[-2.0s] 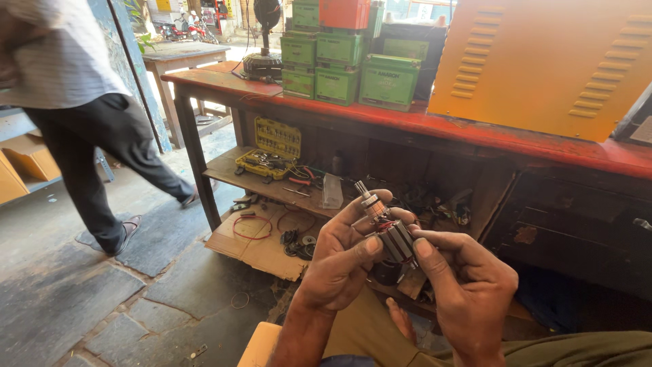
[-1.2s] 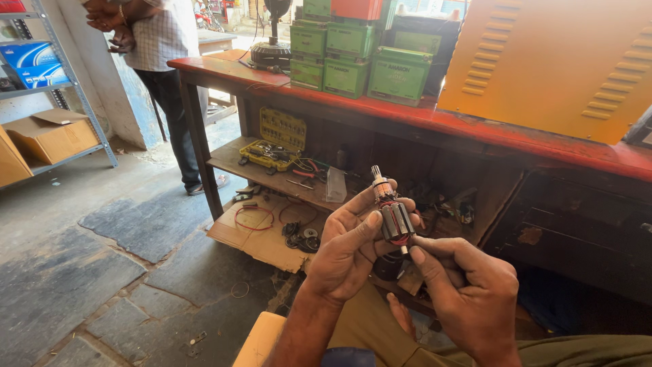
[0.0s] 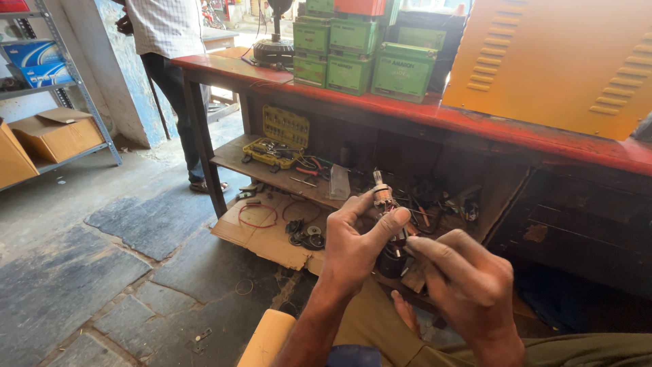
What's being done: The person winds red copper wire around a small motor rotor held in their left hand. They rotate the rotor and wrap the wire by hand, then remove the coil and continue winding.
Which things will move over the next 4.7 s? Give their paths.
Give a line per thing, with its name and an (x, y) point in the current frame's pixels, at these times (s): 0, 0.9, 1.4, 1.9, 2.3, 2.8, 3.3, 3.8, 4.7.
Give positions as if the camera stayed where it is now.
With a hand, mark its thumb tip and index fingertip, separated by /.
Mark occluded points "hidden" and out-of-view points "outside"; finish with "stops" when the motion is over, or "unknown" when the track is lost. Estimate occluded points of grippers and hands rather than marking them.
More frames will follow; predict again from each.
small motor rotor: (388, 212) (407, 230) (404, 229) (406, 230) (414, 234) (418, 238) (420, 231) (411, 230) (316, 180)
left hand: (404, 213)/(398, 201) (420, 237)/(419, 221) (416, 259)/(414, 206) (413, 256)/(402, 207) (419, 262)/(423, 217) (421, 267)/(425, 218) (426, 260)/(426, 217) (417, 253)/(414, 209) (325, 192)/(308, 161)
right hand: (420, 250)/(415, 235) (420, 240)/(425, 228) (418, 239)/(422, 231) (417, 231)/(422, 225) (431, 232)/(433, 227) (446, 223)/(447, 219) (454, 217)/(458, 215) (439, 227)/(437, 225) (418, 273)/(420, 267)

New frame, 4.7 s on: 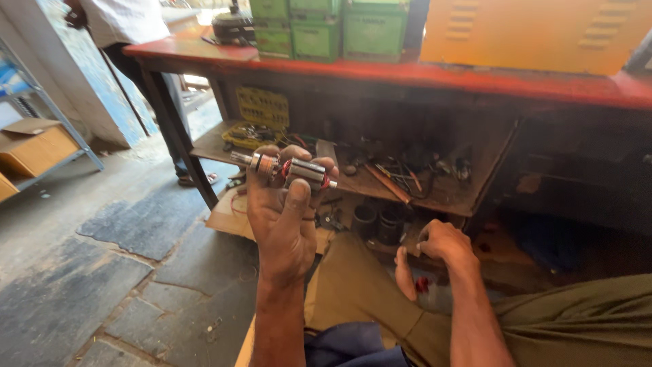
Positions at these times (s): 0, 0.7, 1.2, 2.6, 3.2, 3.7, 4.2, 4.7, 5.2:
small motor rotor: (290, 170) (233, 189) (160, 232) (342, 217) (342, 218) (332, 217) (342, 222) (353, 232) (331, 216)
coil of red copper wire: (422, 284) (416, 251) (442, 216) (427, 215) (398, 257) (422, 255) (414, 253) (419, 248) (400, 231)
left hand: (302, 182)/(280, 150) (228, 205)/(222, 173) (128, 229)/(138, 214) (379, 216)/(382, 219) (378, 214)/(381, 218) (368, 207)/(372, 213) (377, 214)/(379, 218) (396, 245)/(398, 216) (370, 210)/(373, 209)
right hand: (419, 248)/(421, 241) (417, 230)/(408, 242) (441, 224)/(434, 198) (433, 232)/(445, 181) (400, 251)/(400, 208) (426, 237)/(415, 218) (420, 239)/(415, 217) (428, 227)/(422, 206) (407, 266)/(405, 202)

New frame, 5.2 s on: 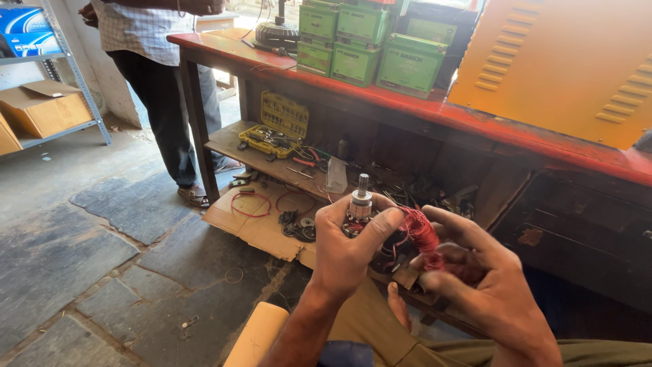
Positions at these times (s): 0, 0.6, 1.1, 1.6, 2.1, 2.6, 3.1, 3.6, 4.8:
small motor rotor: (358, 214) (338, 201) (336, 201) (351, 205) (368, 213) (367, 210) (356, 206) (359, 210) (406, 239)
coil of red copper wire: (424, 236) (421, 212) (409, 209) (412, 228) (412, 215) (412, 219) (413, 220) (488, 236) (454, 246)
left hand: (397, 213)/(397, 214) (370, 197)/(374, 197) (356, 191)/(365, 195) (368, 194)/(376, 204) (409, 216)/(398, 196) (393, 202)/(390, 200) (396, 203)/(384, 194) (403, 213)/(393, 204) (457, 268)/(442, 217)
right hand: (423, 271)/(426, 213) (470, 238)/(478, 217) (486, 229)/(488, 209) (401, 259)/(422, 213) (444, 228)/(434, 215) (453, 235)/(444, 224) (402, 252)/(437, 218) (469, 242)/(478, 203) (495, 234)/(470, 224)

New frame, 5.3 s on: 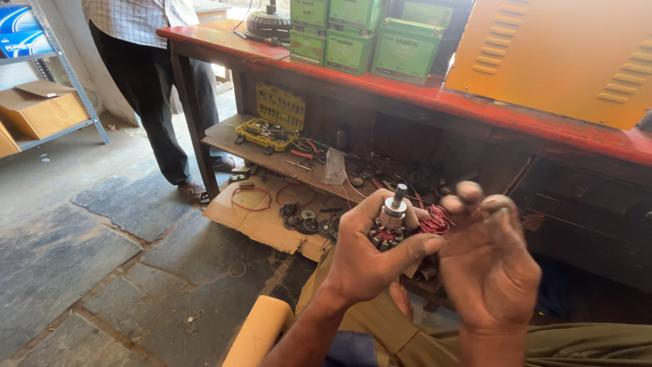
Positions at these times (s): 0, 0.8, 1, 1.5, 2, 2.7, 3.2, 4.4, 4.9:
small motor rotor: (388, 224) (391, 222) (385, 217) (381, 211) (375, 215) (365, 205) (357, 199) (363, 213) (362, 215)
coil of red copper wire: (432, 223) (421, 251) (414, 246) (405, 242) (393, 244) (399, 225) (399, 211) (412, 210) (402, 205)
left hand: (438, 243)/(416, 225) (418, 230)/(436, 209) (408, 220)/(428, 212) (402, 218)/(421, 211) (396, 221)/(419, 211) (399, 209)/(403, 199) (392, 200)/(389, 190) (404, 213)/(396, 196) (403, 211)/(392, 191)
right hand: (504, 220)/(488, 210) (503, 209)/(504, 208) (507, 217)/(515, 203) (499, 210)/(517, 220) (607, 241)/(617, 246) (504, 277)/(524, 257) (398, 239)/(410, 218) (428, 232)/(419, 225) (413, 231)/(412, 221)

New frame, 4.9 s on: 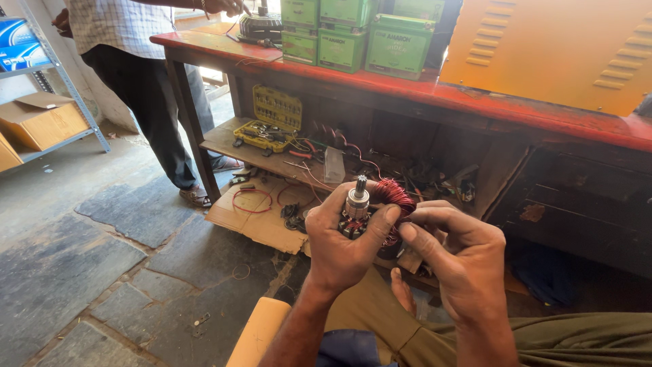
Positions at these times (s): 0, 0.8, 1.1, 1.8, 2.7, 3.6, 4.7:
small motor rotor: (354, 214) (342, 204) (346, 204) (344, 203) (324, 193) (336, 187) (387, 218)
coil of red copper wire: (395, 202) (380, 194) (385, 190) (378, 185) (358, 175) (466, 203) (463, 221)
left hand: (395, 208)/(384, 189) (376, 190)/(368, 179) (375, 188)/(366, 176) (373, 188)/(361, 174) (352, 178)/(342, 168) (354, 177)/(359, 162) (421, 227)/(406, 214)
right hand: (407, 228)/(406, 218) (402, 235)/(412, 201) (428, 213)/(427, 205) (450, 220)/(474, 186) outside/(640, 219) (461, 210)/(456, 193) (439, 226)/(477, 156)

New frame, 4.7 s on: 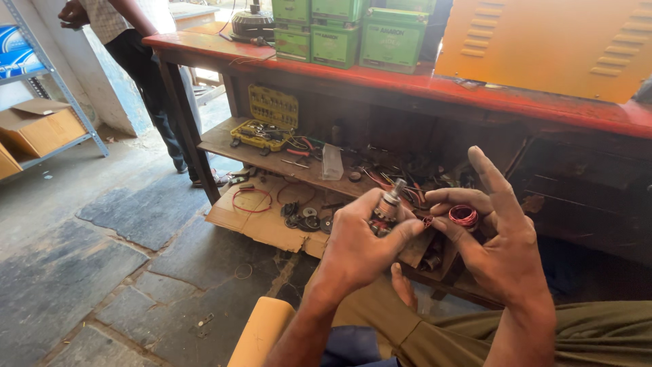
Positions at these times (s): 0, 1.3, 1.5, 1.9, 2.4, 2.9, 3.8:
small motor rotor: (385, 214) (334, 193) (351, 197) (315, 186) (319, 184) (295, 179) (212, 183)
coil of red copper wire: (461, 216) (429, 181) (454, 192) (425, 212) (478, 195) (510, 177) (495, 261)
left hand: (419, 223)/(404, 210) (375, 190)/(359, 194) (390, 194)/(373, 198) (356, 177)/(338, 182) (351, 178)/(335, 181) (328, 170)/(313, 173) (244, 159)/(228, 169)
right hand: (438, 222)/(475, 150) (439, 196)/(445, 180) (448, 202)/(442, 181) (425, 221)/(420, 209) (509, 188)/(458, 192) (513, 180)/(503, 166) (497, 262)/(481, 233)

